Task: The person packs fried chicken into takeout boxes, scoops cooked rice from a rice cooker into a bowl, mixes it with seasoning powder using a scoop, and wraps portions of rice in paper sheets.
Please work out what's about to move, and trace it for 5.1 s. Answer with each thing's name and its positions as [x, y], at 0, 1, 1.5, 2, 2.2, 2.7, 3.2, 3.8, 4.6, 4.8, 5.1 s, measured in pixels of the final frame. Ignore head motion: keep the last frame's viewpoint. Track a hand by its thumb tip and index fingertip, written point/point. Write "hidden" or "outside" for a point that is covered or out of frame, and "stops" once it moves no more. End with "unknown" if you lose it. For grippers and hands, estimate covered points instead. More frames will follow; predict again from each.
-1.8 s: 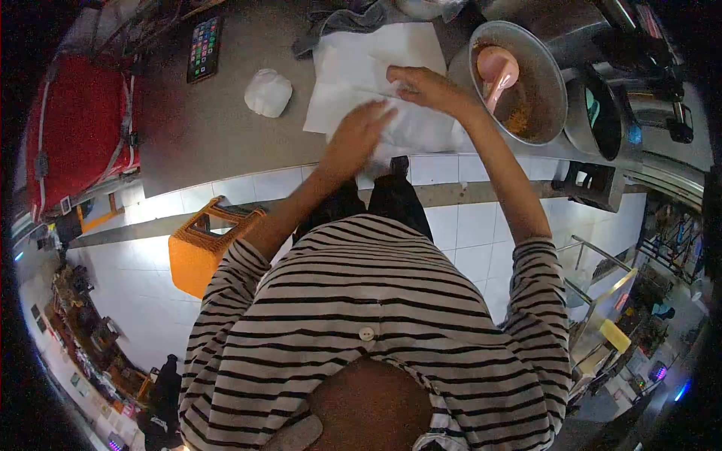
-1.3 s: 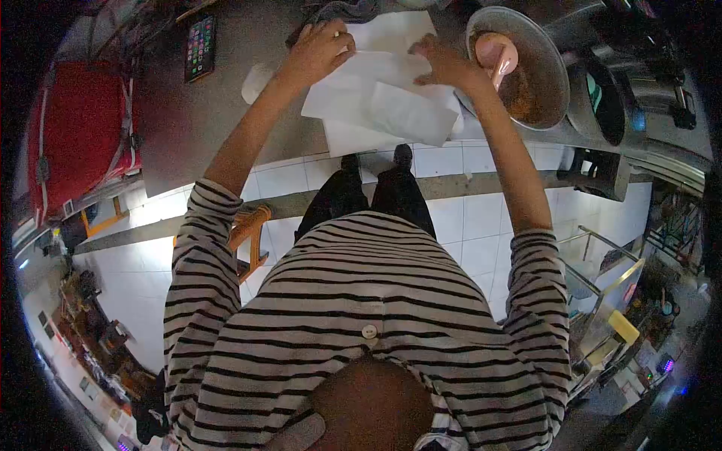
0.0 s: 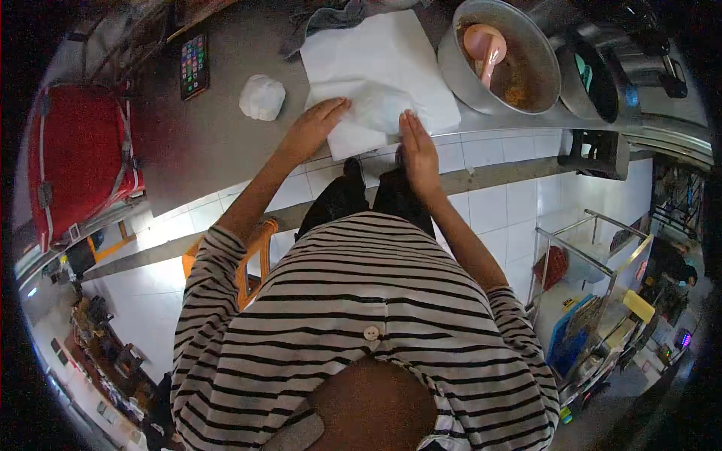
white paper rice wrap: [378, 109] [378, 106] [373, 108] [320, 107] [316, 96] [229, 141] [222, 151] [243, 133] stops
teal rice scoop: [583, 72] [583, 72] [583, 72] [583, 72] [583, 72] [583, 72] [583, 72] [577, 73] [586, 92] [604, 74] [605, 98]
left hand: [339, 125]/[349, 104] [348, 119]/[346, 112] [347, 109]/[347, 93] [331, 111]/[317, 85] [303, 115]/[285, 94] [204, 177]/[187, 170] [224, 156]/[215, 150] [579, 86]/[561, 77] [592, 107]/[574, 93] [591, 115]/[573, 94] [588, 124]/[569, 99]
right hand: [407, 138]/[405, 116] [403, 133]/[405, 127] [401, 111]/[407, 101] [361, 92]/[372, 68] [315, 108]/[351, 60] [217, 156]/[232, 117] [240, 159]/[243, 137] [581, 90]/[591, 86] [603, 96]/[596, 76] [623, 92]/[617, 72] [617, 109]/[615, 98]

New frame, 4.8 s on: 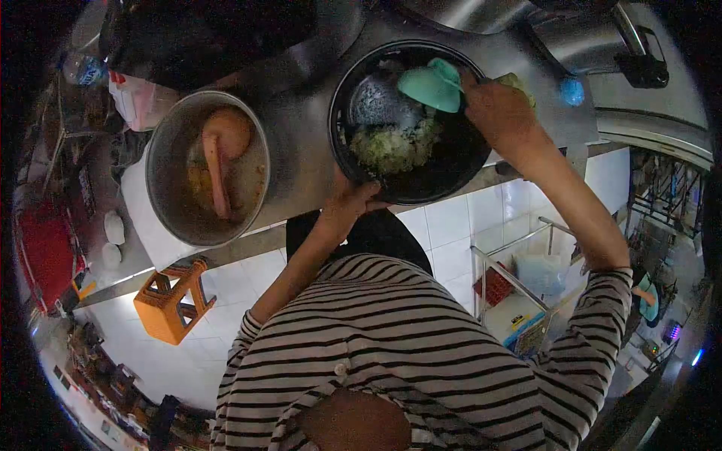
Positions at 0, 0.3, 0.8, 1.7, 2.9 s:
teal rice scoop: [432, 86] [449, 125] [388, 123] [379, 143] [399, 109]
black mixing bowl: [411, 122] [416, 126] [423, 129] [400, 119] [397, 108]
right hand: [478, 110]/[459, 74] [472, 142]/[470, 122] [423, 155]/[419, 132] [427, 163]/[417, 130] [441, 115]/[442, 85]

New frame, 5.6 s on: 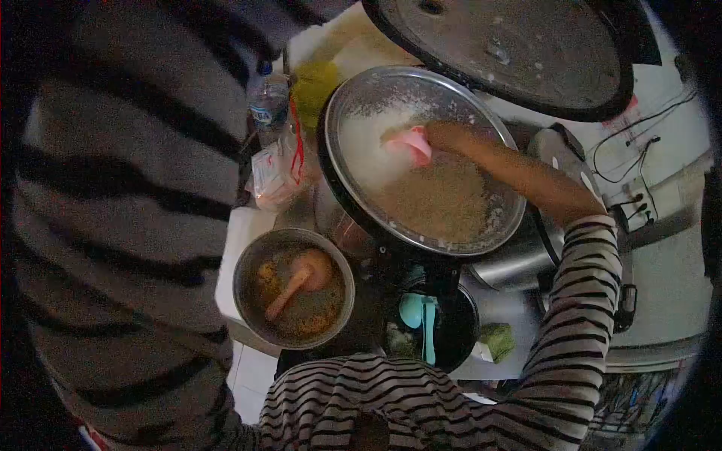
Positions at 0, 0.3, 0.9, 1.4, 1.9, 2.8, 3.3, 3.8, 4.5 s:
teal rice scoop: [419, 316] [419, 316] [419, 316] [419, 316] [419, 316] [429, 333] [425, 316] [514, 344] [504, 351]
pink rice scoop: hidden [398, 197] [503, 204] [479, 330] [483, 324] [488, 315] stops

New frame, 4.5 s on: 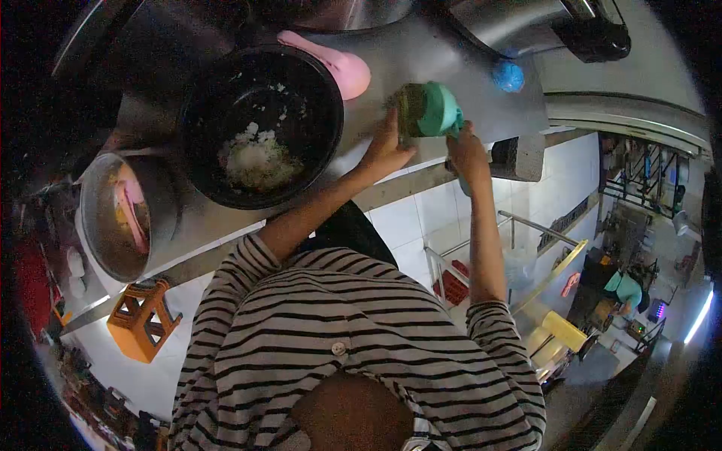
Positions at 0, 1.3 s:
teal rice scoop: [440, 112] [258, 137]
green cloth: [408, 109] [369, 118]
left hand: [413, 150]/[393, 108] [183, 156]/[178, 147]
right hand: [449, 136]/[460, 132] [290, 145]/[270, 107]

